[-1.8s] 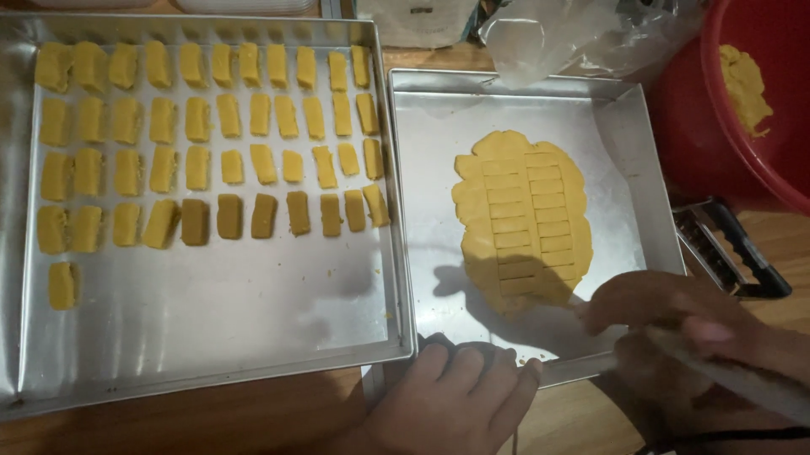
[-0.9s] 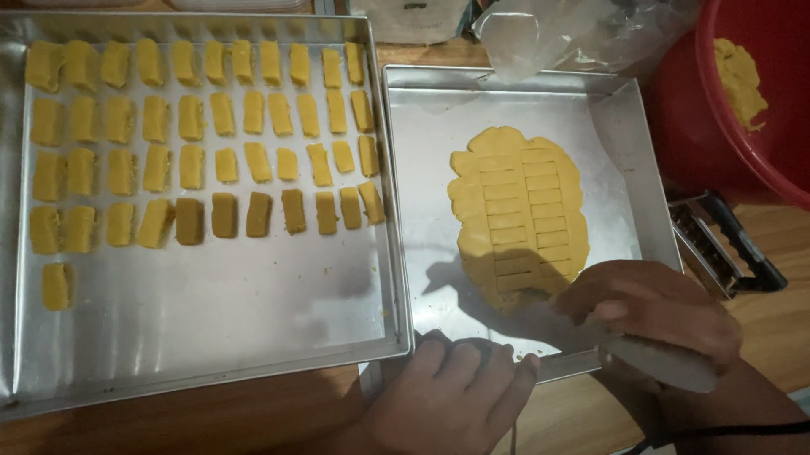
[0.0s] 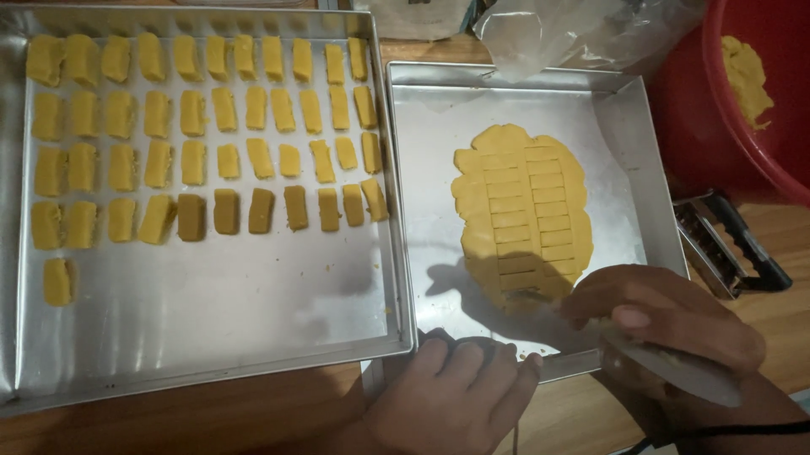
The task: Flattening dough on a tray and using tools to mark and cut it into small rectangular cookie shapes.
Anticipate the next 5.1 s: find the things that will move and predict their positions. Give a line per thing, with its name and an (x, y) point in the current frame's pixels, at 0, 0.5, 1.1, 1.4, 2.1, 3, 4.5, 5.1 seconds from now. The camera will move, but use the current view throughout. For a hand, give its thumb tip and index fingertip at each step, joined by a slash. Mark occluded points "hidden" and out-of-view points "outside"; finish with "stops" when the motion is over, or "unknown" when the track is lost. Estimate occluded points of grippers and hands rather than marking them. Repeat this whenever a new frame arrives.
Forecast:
metal spoon: (630, 350) (627, 352) (689, 272) (685, 256) (675, 243) (632, 221) (619, 230) (623, 231)
left hand: (526, 366)/(530, 356) (532, 365)/(515, 365) (520, 374)/(530, 361) (523, 375)/(537, 363) (519, 368)/(541, 363) (518, 367)/(541, 363) (519, 374)/(540, 363) (517, 382)/(540, 364)
right hand: (614, 348)/(621, 309) (604, 335)/(608, 315) outside/(785, 204) (733, 255)/(756, 176) (701, 252)/(750, 127) (650, 228)/(612, 221) (632, 224)/(597, 229) (640, 229)/(599, 235)

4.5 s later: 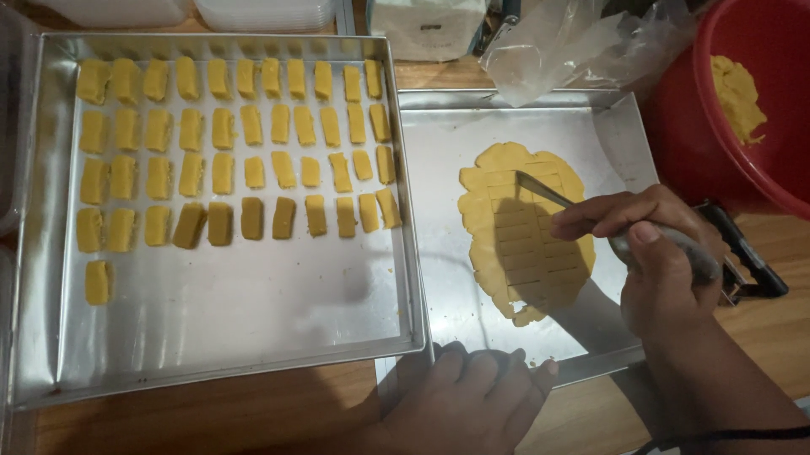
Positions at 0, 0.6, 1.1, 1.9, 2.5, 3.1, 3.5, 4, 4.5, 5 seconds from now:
metal spoon: (620, 235) (623, 236) (631, 220) (630, 224) (627, 218) (627, 226) (635, 230) (640, 238) (647, 243) (651, 249)
right hand: (631, 229)/(599, 235) (640, 234)/(602, 241) (631, 214)/(633, 191) (646, 216)/(636, 207) (637, 208)/(623, 206) (638, 218)/(629, 214) (650, 220)/(637, 219) (653, 226)/(633, 228) (656, 232)/(639, 231) (655, 239)/(641, 239)

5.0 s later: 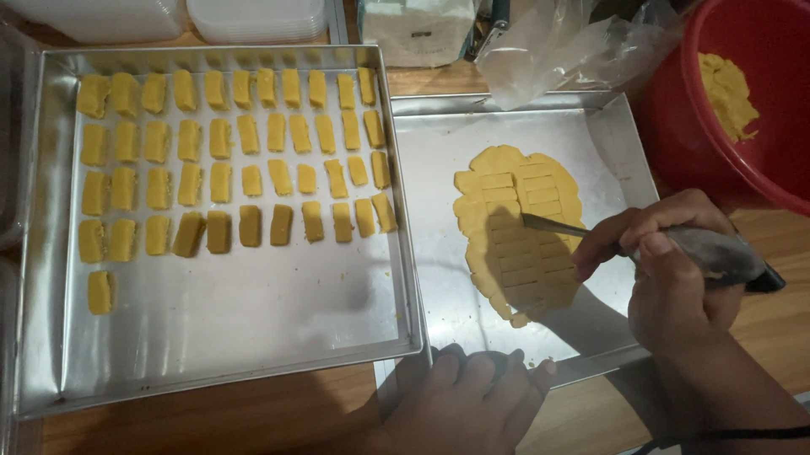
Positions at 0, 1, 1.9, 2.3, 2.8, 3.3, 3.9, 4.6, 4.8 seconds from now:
metal spoon: (640, 245) (649, 254) (656, 262) (658, 267) (661, 271) (663, 276) (664, 279) (674, 284) (692, 290)
left hand: (529, 372)/(549, 361) (524, 383)/(547, 361) (525, 391)/(548, 361) (527, 390)/(550, 360) (525, 388)/(549, 361) (521, 393)/(546, 362) (525, 388)/(548, 363) stops
right hand: (644, 236)/(630, 236) (648, 249)/(634, 249) (652, 258)/(638, 265) (655, 262)/(645, 271) (657, 258)/(646, 272) (659, 270)/(644, 277) (658, 272)/(643, 288) (666, 277)/(645, 303) (699, 282)/(728, 279)

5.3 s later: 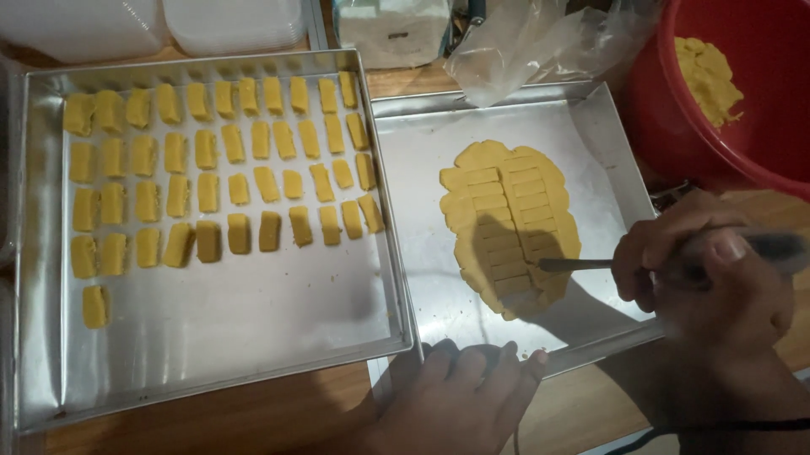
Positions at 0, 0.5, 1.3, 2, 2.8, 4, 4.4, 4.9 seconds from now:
metal spoon: (671, 262) (655, 266) (665, 272) (651, 279) (651, 278) (643, 270) (643, 277) (646, 283)
right hand: (708, 246)/(653, 261) (680, 247)/(637, 270) (690, 258)/(642, 279) (676, 268)/(623, 290) (736, 267)/(615, 303) (674, 242)/(612, 289) (668, 247)/(613, 305) (661, 246)/(618, 320)

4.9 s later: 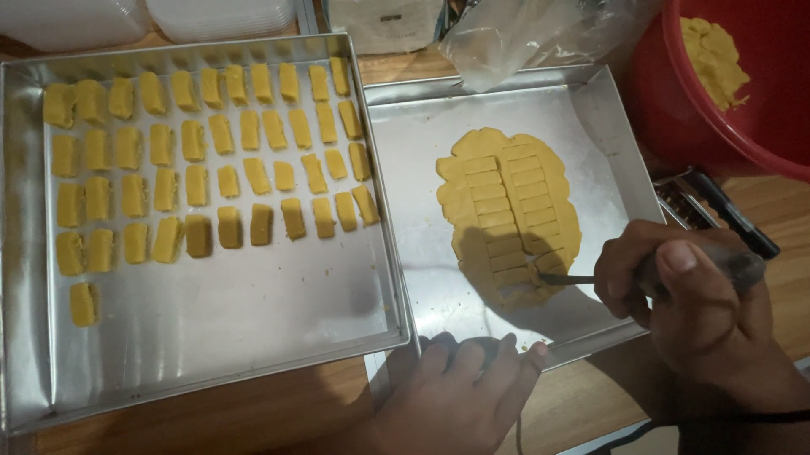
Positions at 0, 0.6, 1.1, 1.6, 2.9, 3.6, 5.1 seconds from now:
metal spoon: (651, 276) (671, 272) (680, 280) (722, 277) (636, 278) (629, 303) hidden
left hand: (516, 375)/(541, 347) (513, 377)/(541, 346) (516, 377)/(539, 349) (509, 375)/(541, 348) (513, 377)/(542, 346) (511, 383)/(541, 345) (505, 387)/(546, 352)
right hand: (667, 237)/(621, 313) (732, 245)/(636, 298) (671, 321)/(653, 273) outside/(690, 287) (801, 282)/(629, 297) (789, 324)/(628, 324) unknown

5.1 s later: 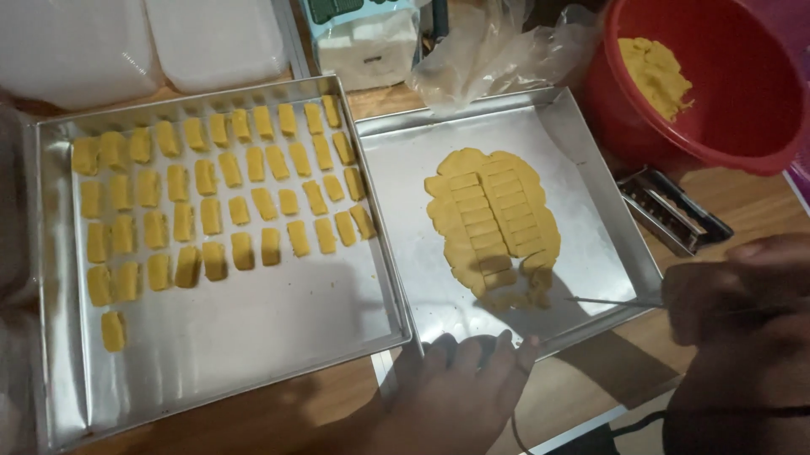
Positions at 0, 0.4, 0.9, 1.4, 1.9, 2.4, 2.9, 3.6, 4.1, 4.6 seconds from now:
metal spoon: hidden (658, 303) (657, 278) (652, 281) (644, 285) (670, 287) (646, 285) (677, 278) (688, 229) (615, 181)

